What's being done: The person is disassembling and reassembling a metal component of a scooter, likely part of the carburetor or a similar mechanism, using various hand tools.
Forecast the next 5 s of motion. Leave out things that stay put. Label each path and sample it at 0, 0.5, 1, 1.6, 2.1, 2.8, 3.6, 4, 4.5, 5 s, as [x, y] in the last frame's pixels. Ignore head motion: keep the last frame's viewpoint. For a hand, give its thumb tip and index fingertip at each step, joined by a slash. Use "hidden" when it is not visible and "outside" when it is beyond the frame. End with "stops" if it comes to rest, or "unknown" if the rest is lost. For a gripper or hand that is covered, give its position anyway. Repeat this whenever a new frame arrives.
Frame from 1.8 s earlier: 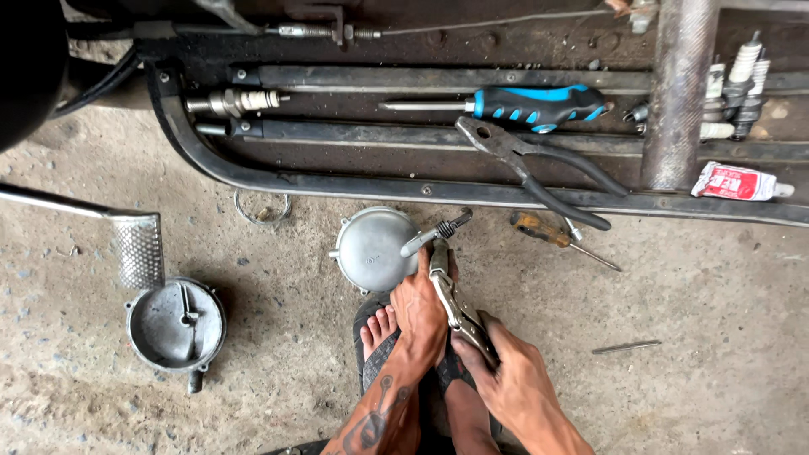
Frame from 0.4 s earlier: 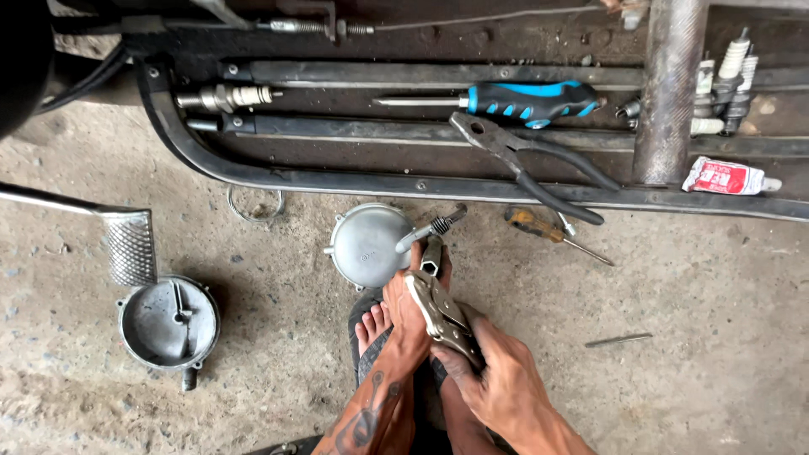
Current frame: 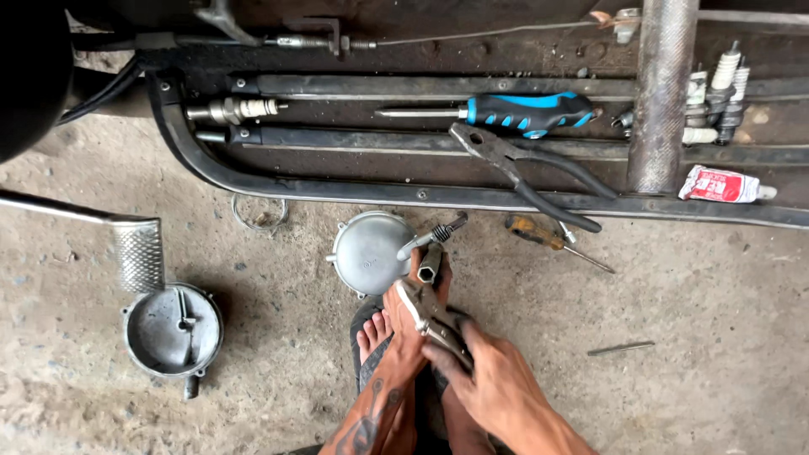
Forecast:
silver locking pliers: [432, 324] [469, 349] [470, 292] [456, 275] [531, 239] [510, 406] [514, 310] [520, 312] [503, 300] [497, 289]
metal T-shaped socket wrench: [431, 263] [420, 265] [378, 251] [376, 225] [293, 306] [281, 339] stops
blue and black screwdriver: [512, 112] [512, 112] [512, 112] [512, 112] [512, 112] [512, 112] [512, 112] [512, 112] [512, 112] [506, 150]
yellow-handled screwdriver: [547, 236] [547, 236] [547, 236] [547, 236] [547, 236] [480, 351] [439, 295] [466, 310] [485, 300] [485, 300]
left hand: [447, 262]/[425, 256] [440, 262]/[417, 253] [397, 245]/[388, 234] [401, 221]/[399, 215] [313, 288]/[302, 336] [479, 391]/[503, 336] [456, 286]/[447, 275] [476, 296]/[466, 305] [569, 185]/[554, 121] [509, 187]/[515, 121]
right hand: [429, 351]/[451, 336] [461, 388]/[465, 342] [462, 314]/[468, 316] [450, 297]/[460, 298] [541, 259]/[545, 226] [464, 363]/[470, 342] [495, 320]/[473, 324] [492, 330]/[490, 335] [477, 317]/[484, 314] [490, 302]/[499, 301]

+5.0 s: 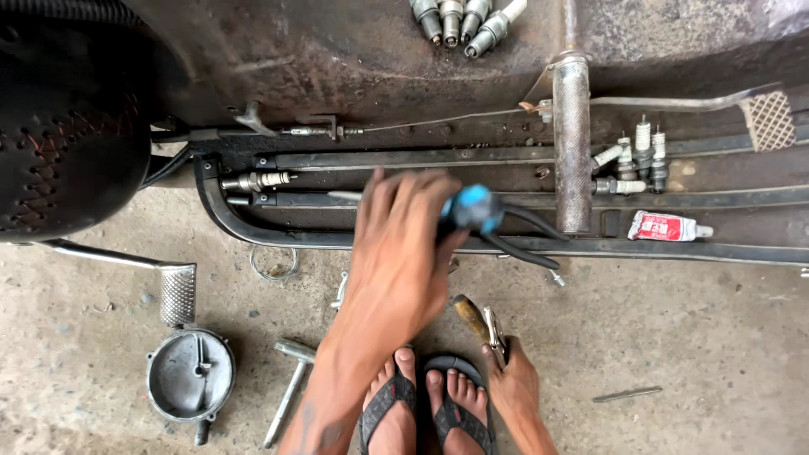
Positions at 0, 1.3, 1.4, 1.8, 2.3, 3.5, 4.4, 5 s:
silver locking pliers: [494, 336] [532, 329] [524, 355] [529, 346] [503, 343] [485, 328] [460, 325] [485, 326]
blue and black screwdriver: [458, 207] [334, 370] stops
black-handled combination pliers: [512, 233] [512, 233] [512, 233] [520, 279] [388, 322] [429, 318] [425, 333] [404, 331]
left hand: [461, 234]/[457, 188] [443, 333]/[424, 318] [526, 312]/[532, 259] [519, 288]/[545, 270] [364, 304]/[368, 321] [407, 323]/[408, 325] [430, 384]/[413, 331] [410, 364]/[392, 329]
right hand: [487, 349]/[497, 349] [505, 328]/[492, 325] [496, 344]/[503, 385] [495, 350]/[492, 384] [482, 343]/[463, 357] [463, 335]/[434, 348] [427, 340]/[433, 347] [461, 331]/[447, 342]

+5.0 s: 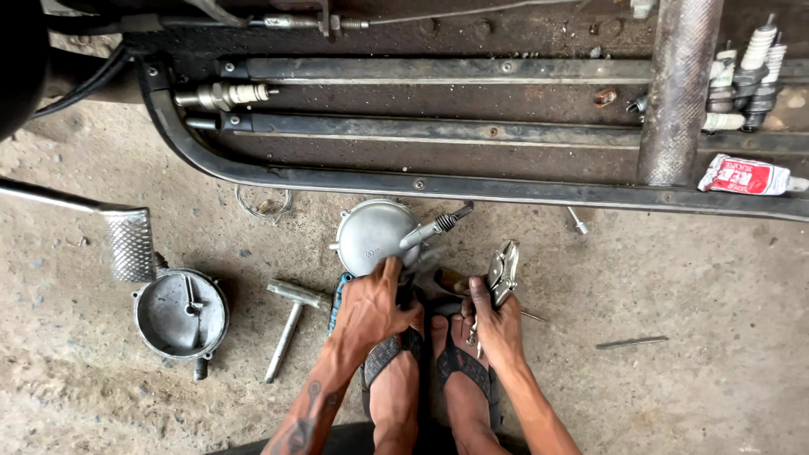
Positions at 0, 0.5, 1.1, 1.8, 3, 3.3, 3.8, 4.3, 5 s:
silver locking pliers: [502, 276] [496, 270] [496, 278] [474, 274] [457, 276] [457, 274] [455, 274] [461, 279] [497, 262]
black-handled combination pliers: [412, 278] [432, 282] [438, 270] [440, 266] [439, 269] [441, 266] [441, 265] [443, 268] [450, 272]
left hand: [417, 312]/[398, 275] [474, 302]/[444, 290] [455, 290]/[434, 285] [458, 288]/[435, 283] [455, 284]/[430, 283] [455, 290]/[432, 282] [454, 287]/[433, 280] [459, 290]/[435, 282] [445, 271]/[452, 283]
right hand: [475, 280]/[458, 290] [474, 279]/[468, 307] [475, 285]/[469, 306] [466, 290]/[465, 277] [447, 294]/[457, 288] [448, 287]/[458, 284] [448, 292]/[467, 290] [451, 295]/[470, 282] [458, 292]/[452, 283]

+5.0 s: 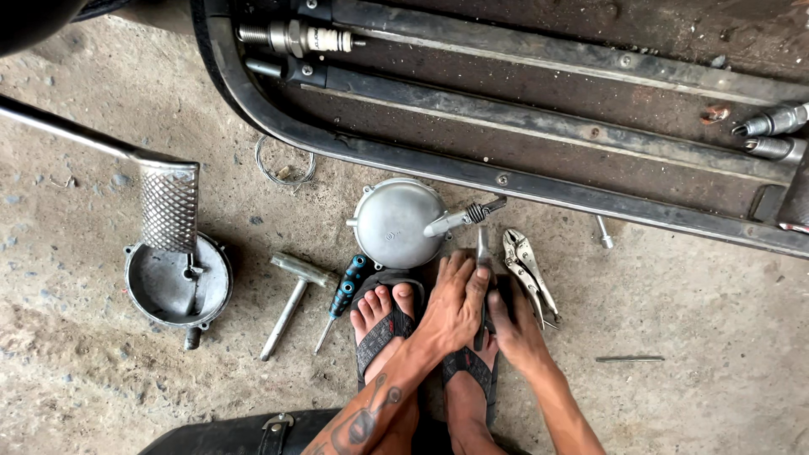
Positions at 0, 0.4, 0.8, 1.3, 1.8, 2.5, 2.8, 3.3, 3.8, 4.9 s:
left hand: [483, 271]/[483, 283] [491, 280]/[484, 292] [455, 245]/[451, 247] [461, 231]/[463, 206] [464, 229]/[465, 208] [463, 234]/[463, 207] [463, 236]/[464, 209] [459, 240]/[464, 216] [469, 238]/[469, 217] [457, 234]/[465, 216]
right hand: [491, 294]/[478, 281] [492, 309]/[483, 294] [496, 312]/[486, 273] [499, 306]/[472, 255] [499, 308]/[476, 259] [489, 301]/[480, 259] [488, 308]/[485, 262] [495, 316]/[484, 263] [494, 306]/[474, 272] [481, 271]/[489, 285]

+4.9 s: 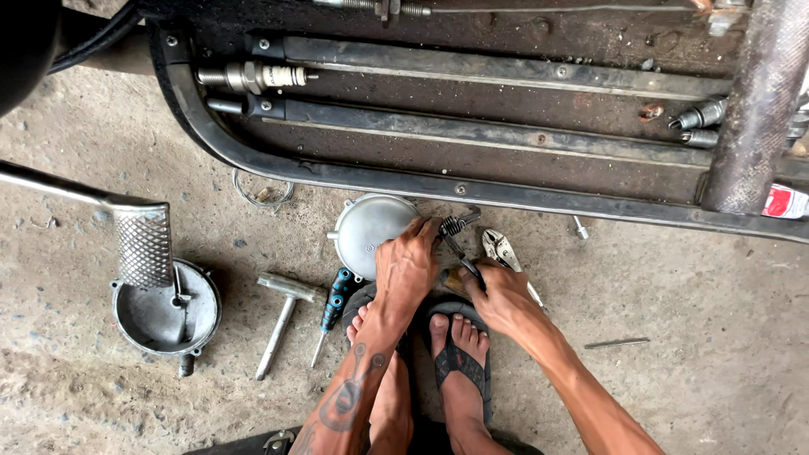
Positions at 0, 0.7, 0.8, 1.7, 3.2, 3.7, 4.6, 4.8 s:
black-handled combination pliers: [465, 263] [498, 300] [494, 299] [473, 280] [479, 270] [472, 273] [463, 281] [463, 282]
left hand: [433, 242]/[440, 224] [439, 255]/[447, 236] [442, 253]/[446, 234] [444, 244]/[447, 234] [459, 300]/[450, 290] [438, 263]/[444, 221] [445, 259]/[446, 232] [451, 263]/[449, 233]
right hand: [460, 275]/[470, 288] [492, 314]/[496, 324] [501, 319]/[487, 316] [476, 304]/[461, 291] [483, 294]/[478, 284] [467, 302]/[465, 281] [468, 323]/[459, 300] [466, 322]/[460, 308]

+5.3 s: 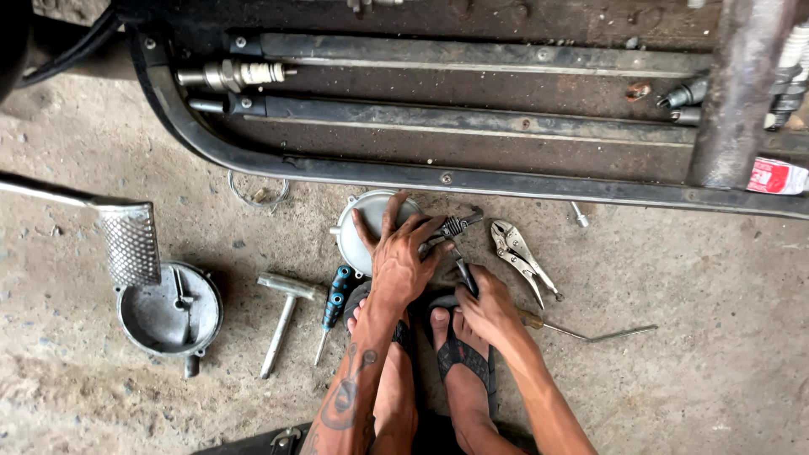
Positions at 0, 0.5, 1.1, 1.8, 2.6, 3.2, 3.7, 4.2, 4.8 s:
right hand: [456, 291]/[454, 283] [461, 307]/[455, 273] [472, 311]/[459, 270] [468, 308]/[461, 282] [457, 293]/[457, 292] [466, 292]/[456, 289] [471, 302]/[460, 297] [468, 292]/[478, 276] [463, 278]/[467, 280]

